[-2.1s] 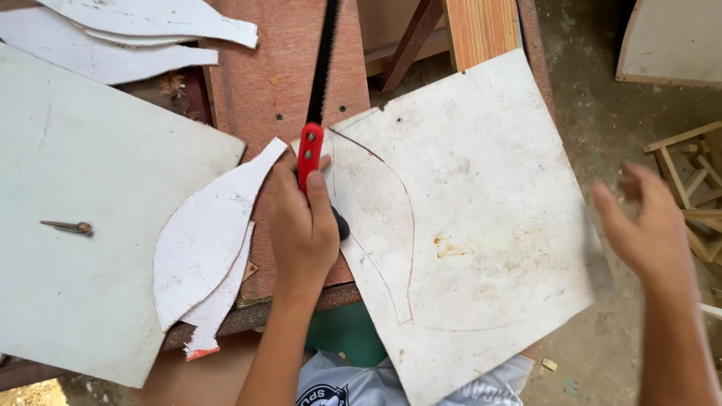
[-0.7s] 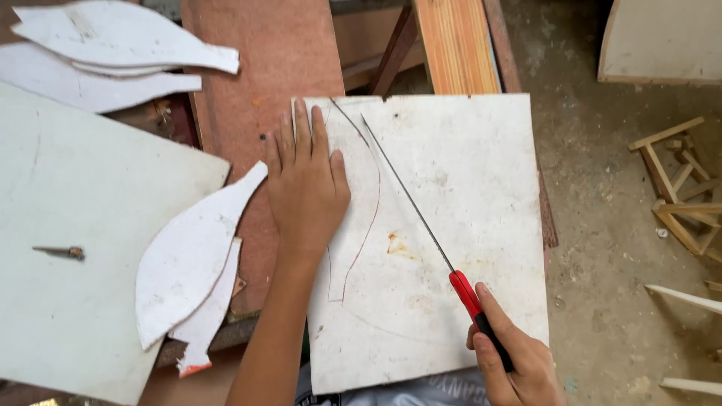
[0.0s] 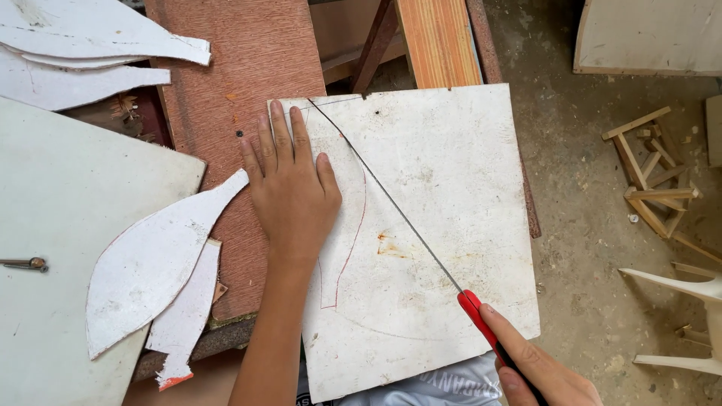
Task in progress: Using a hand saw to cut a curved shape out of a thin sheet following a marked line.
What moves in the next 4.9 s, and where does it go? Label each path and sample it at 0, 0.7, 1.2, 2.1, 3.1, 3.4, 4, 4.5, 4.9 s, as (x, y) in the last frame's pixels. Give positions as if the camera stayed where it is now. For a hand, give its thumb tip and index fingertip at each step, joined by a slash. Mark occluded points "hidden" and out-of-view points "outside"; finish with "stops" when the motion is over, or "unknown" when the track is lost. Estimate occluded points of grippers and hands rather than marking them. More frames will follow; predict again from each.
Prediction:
hand saw with red and black handle: (466, 297) (458, 282) (443, 263) (419, 235) (443, 253) (450, 254) (468, 253) (461, 253) (456, 253)
white sheet with marked curved outline: (408, 231) (402, 230) (402, 229) (408, 219) (408, 213) (410, 225) (414, 211) (416, 218) (415, 219)
left hand: (321, 155)/(293, 108) (329, 154)/(295, 108) (332, 154)/(298, 108) (331, 152)/(300, 114) (329, 151)/(305, 126) (332, 154)/(305, 125) (350, 151)/(325, 114) (350, 154)/(327, 128) unknown
right hand: (510, 366)/(486, 312) (501, 351)/(475, 294) (477, 326)/(459, 267) (455, 300)/(442, 244) (477, 311)/(466, 257) (492, 313)/(474, 251) (517, 305)/(500, 249) (502, 310)/(484, 252) (490, 311)/(477, 256)

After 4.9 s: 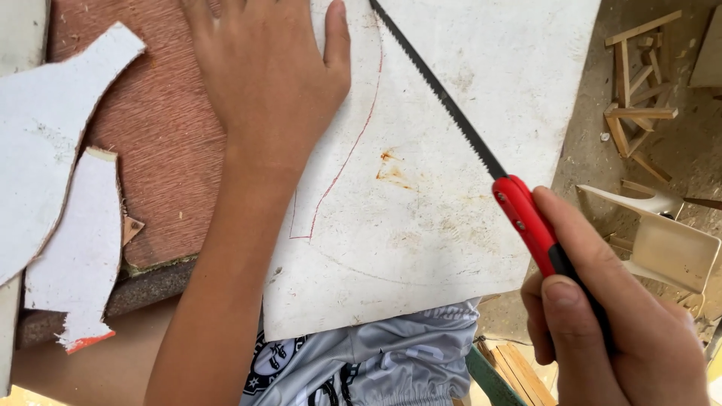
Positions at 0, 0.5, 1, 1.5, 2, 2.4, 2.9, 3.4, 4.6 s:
hand saw with red and black handle: (505, 184) (493, 190) (502, 188) (499, 194) (492, 198) (507, 189) (438, 151) (449, 150) (462, 152)
white sheet with marked curved outline: (427, 124) (427, 124) (427, 126) (424, 125) (427, 125) (426, 132) (416, 135) stops
right hand: (558, 278)/(536, 189) (545, 287)/(528, 203) (552, 282)/(530, 193) (553, 294)/(531, 201) (548, 302)/(520, 209) (565, 280)/(544, 199) (471, 234)/(463, 162) (493, 235)/(475, 159) (523, 250)/(505, 167)

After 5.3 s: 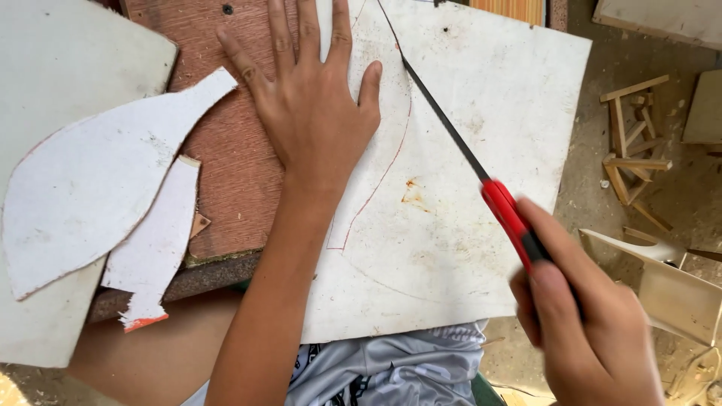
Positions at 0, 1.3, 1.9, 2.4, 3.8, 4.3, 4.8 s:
hand saw with red and black handle: (491, 186) (450, 131) (513, 217) (504, 216) (484, 176) (520, 229) (495, 187)
white sheet with marked curved outline: (440, 167) (440, 166) (440, 169) (438, 173) (436, 159) (438, 159) (440, 152)
left hand: (375, 57)/outside (381, 60)/outside (379, 60)/outside (382, 59)/outside (367, 21)/outside stops
right hand: (542, 263)/(524, 199) (483, 194)/(471, 145) (565, 300)/(545, 234) (550, 288)/(527, 228) (503, 265)/(505, 191) (534, 304)/(536, 233) (495, 259)/(500, 193)

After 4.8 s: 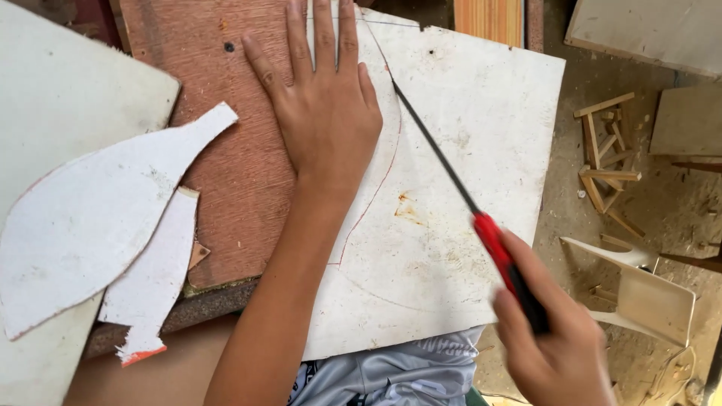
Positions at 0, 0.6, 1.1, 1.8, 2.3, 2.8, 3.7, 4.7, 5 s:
hand saw with red and black handle: (481, 219) (496, 242) (456, 198) (476, 218) (421, 125) (481, 221) (435, 147) (418, 120) (431, 160)
white sheet with marked curved outline: (429, 184) (425, 185) (422, 189) (429, 190) (428, 190) (429, 193) (432, 194) (433, 196) (439, 198)
left hand: (361, 64)/outside (361, 60)/outside (359, 66)/outside (362, 63)/outside (362, 68)/outside (364, 64)/outside (362, 66)/outside (369, 68)/outside (368, 70)/(361, 0)
right hand: (483, 286)/(486, 224) (526, 326)/(527, 257) (478, 271)/(477, 211) (495, 305)/(500, 236) (440, 185)/(437, 130) (508, 309)/(504, 234) (449, 205)/(443, 146) (416, 188)/(430, 139) (437, 232)/(455, 174)

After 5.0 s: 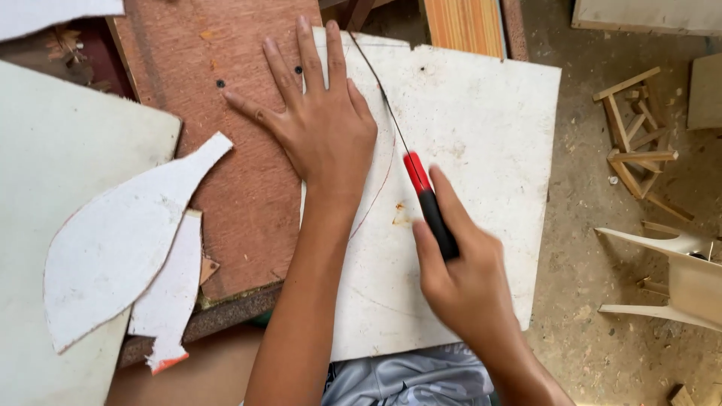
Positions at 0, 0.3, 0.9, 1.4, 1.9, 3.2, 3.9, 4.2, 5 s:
hand saw with red and black handle: (411, 158) (462, 214) (467, 188) (499, 248) (484, 228) (388, 115) (416, 137) (477, 217) (469, 179)
white sheet with marked curved outline: (431, 194) (425, 198) (432, 200) (428, 199) (426, 193) (418, 194) (428, 192) (425, 197) (438, 177)
left hand: (349, 79)/(334, 18) (349, 80)/(333, 17) (352, 85)/(328, 22) (356, 77)/(346, 18) (354, 76)/(346, 19) (360, 77)/(351, 17) (354, 78)/(325, 13) (354, 76)/(328, 12) (329, 64)/(296, 9)
right hand: (422, 226)/(437, 169) (495, 301)/(496, 232) (501, 257)/(493, 207) (543, 334)/(544, 258) (530, 319)/(517, 248) (407, 175)/(401, 123) (444, 219)/(451, 169) (532, 305)/(525, 250) (517, 261)/(509, 211)

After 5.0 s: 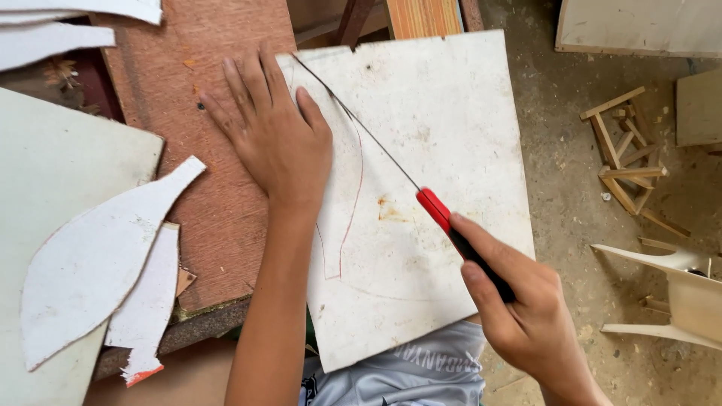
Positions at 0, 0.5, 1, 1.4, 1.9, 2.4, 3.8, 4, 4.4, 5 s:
hand saw with red and black handle: (423, 194) (474, 259) (477, 257) (454, 231) (389, 181) (437, 217) (344, 130) (374, 156) (415, 207) (352, 137)
white sheet with marked curved outline: (404, 194) (403, 207) (397, 205) (393, 203) stops
left hand: (296, 92)/(264, 45) (305, 92)/(276, 47) (323, 109)/(316, 56) (324, 108)/(313, 56) (323, 109)/(312, 56) stops
right hand: (469, 271)/(461, 224) (531, 341)/(521, 292) (551, 342)/(527, 284) (512, 311)/(491, 249) (424, 245)/(401, 186) (486, 295)/(470, 232) (375, 171)/(361, 130) (412, 211)/(401, 164) (457, 282)/(447, 222) (384, 179)/(372, 139)

